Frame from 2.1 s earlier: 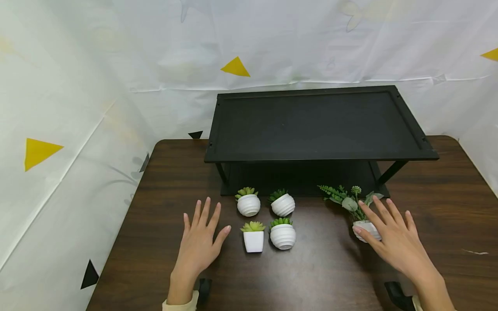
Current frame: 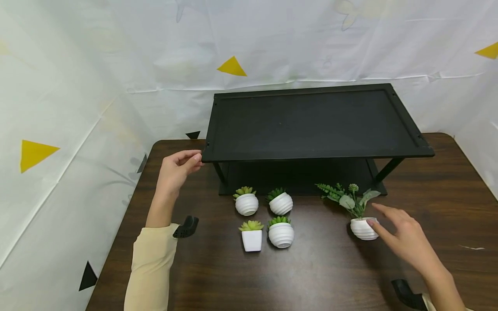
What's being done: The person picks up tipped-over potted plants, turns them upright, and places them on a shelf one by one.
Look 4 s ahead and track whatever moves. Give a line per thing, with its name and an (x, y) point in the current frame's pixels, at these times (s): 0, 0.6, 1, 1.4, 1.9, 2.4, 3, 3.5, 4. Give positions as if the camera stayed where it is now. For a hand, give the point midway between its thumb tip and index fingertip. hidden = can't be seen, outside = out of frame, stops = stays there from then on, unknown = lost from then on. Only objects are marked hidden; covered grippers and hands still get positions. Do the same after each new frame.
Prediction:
right hand: (366, 211) (375, 213) (373, 217) (368, 219) (365, 221) (365, 221) (367, 218) stops

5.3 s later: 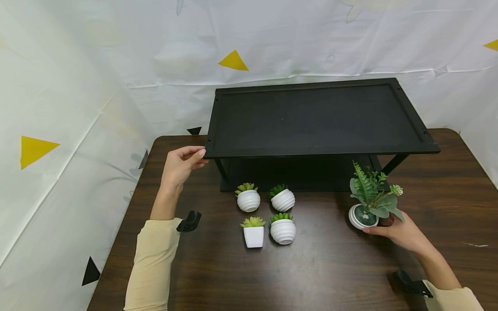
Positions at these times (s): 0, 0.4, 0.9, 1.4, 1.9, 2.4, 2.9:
left hand: (209, 150) (209, 150) (209, 150) (209, 150) (224, 156) (233, 165) (246, 172)

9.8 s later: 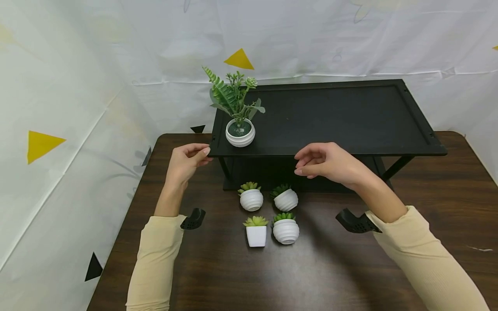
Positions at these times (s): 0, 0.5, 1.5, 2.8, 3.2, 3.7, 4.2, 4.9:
bright green succulent in round white ribbed pot: (286, 229) (286, 229) (286, 229) (285, 230) (285, 232) (292, 232) (309, 219) (313, 209)
right hand: (297, 166) (299, 172) (297, 211) (289, 225) (289, 227) (295, 225) (311, 212) (315, 203)

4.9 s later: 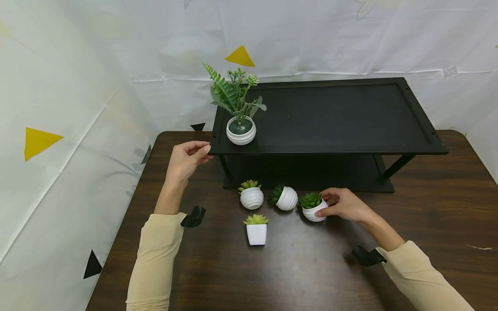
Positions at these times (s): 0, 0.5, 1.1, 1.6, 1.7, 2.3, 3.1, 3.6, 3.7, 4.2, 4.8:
bright green succulent in round white ribbed pot: (314, 207) (317, 206) (320, 207) (319, 207) (318, 207) (318, 206) (321, 203) (328, 198) (328, 197) (329, 183) (325, 163)
right hand: (316, 202) (321, 202) (321, 205) (320, 205) (320, 205) (315, 204) (322, 202) (328, 198) (328, 197) (329, 183) (325, 166)

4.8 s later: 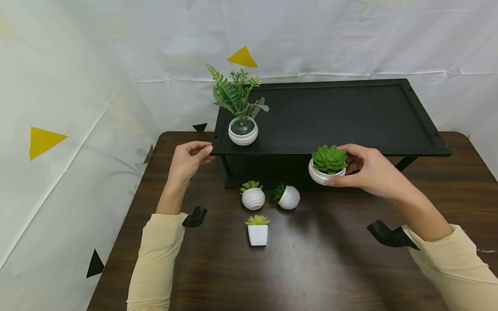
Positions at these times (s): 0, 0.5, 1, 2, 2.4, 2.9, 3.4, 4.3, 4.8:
bright green succulent in round white ribbed pot: (328, 164) (317, 147) (307, 139) (292, 130) (287, 128) (283, 128) stops
right hand: (327, 167) (317, 150) (308, 143) (293, 135) (288, 132) (285, 131) (283, 131) (292, 135) (297, 141)

